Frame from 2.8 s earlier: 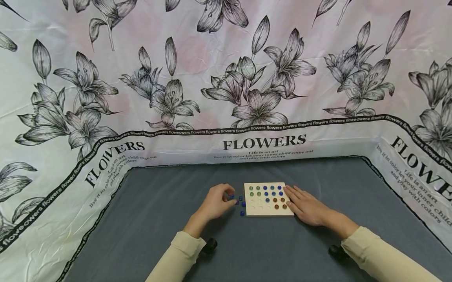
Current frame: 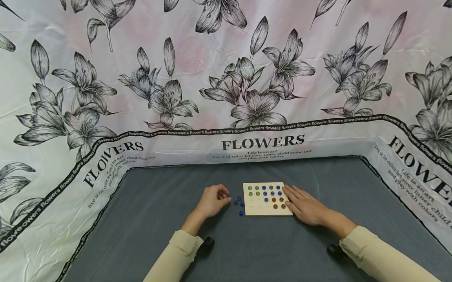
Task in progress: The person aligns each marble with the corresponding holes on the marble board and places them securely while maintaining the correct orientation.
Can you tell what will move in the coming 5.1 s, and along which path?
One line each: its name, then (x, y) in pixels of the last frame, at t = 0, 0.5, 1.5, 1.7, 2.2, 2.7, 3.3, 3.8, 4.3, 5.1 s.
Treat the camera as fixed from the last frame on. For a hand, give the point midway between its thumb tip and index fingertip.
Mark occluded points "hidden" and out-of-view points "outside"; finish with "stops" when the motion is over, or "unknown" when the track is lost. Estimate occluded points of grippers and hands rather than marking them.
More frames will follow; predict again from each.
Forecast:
blue glass marble: (229, 196) (233, 196) (248, 198) (251, 198) (258, 201) (265, 203) (268, 206) stops
left hand: (233, 196) (237, 196) (253, 198) (255, 198) (262, 201) (269, 204) (271, 206) (262, 200) (242, 198) (239, 201)

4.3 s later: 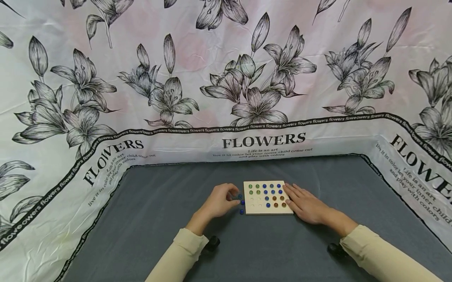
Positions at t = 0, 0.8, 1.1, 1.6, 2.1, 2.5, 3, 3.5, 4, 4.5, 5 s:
blue glass marble: (236, 201) (236, 201) (236, 200) (236, 200) (236, 200) (237, 197) (247, 197) (257, 197) stops
left hand: (243, 196) (239, 199) (240, 200) (241, 200) (241, 200) (242, 197) (252, 196) (261, 197) (262, 197) (255, 191) (242, 190)

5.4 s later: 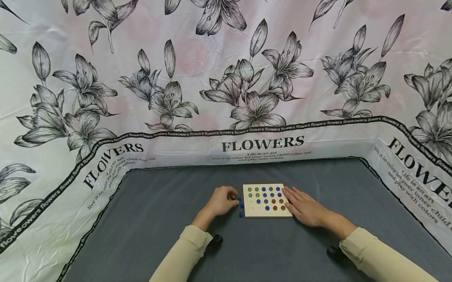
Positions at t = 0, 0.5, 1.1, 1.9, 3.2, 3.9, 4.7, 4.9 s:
blue glass marble: (239, 199) (239, 199) (239, 199) (243, 198) (260, 207) stops
left hand: (242, 198) (244, 198) (243, 198) (247, 198) (264, 206) (254, 198) (242, 201) (243, 202)

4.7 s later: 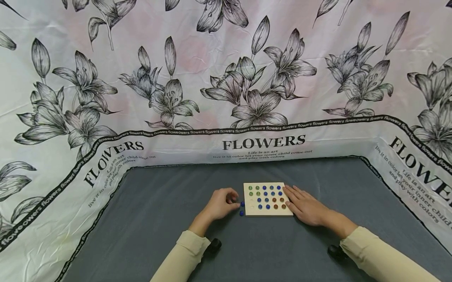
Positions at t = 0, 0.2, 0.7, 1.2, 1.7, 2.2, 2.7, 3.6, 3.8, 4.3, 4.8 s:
blue glass marble: (242, 204) (242, 204) (242, 203) (243, 202) (245, 198) (251, 198) stops
left hand: (243, 200) (243, 201) (247, 203) (246, 203) (249, 198) (255, 199) (252, 198) (245, 210) (246, 212) stops

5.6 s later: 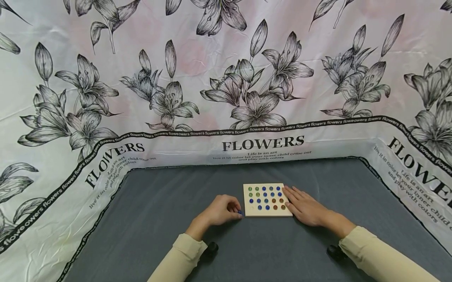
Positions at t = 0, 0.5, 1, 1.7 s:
blue glass marble: (239, 211) (241, 206) (246, 204) (249, 205)
left hand: (245, 213) (246, 207) (251, 205) (254, 206)

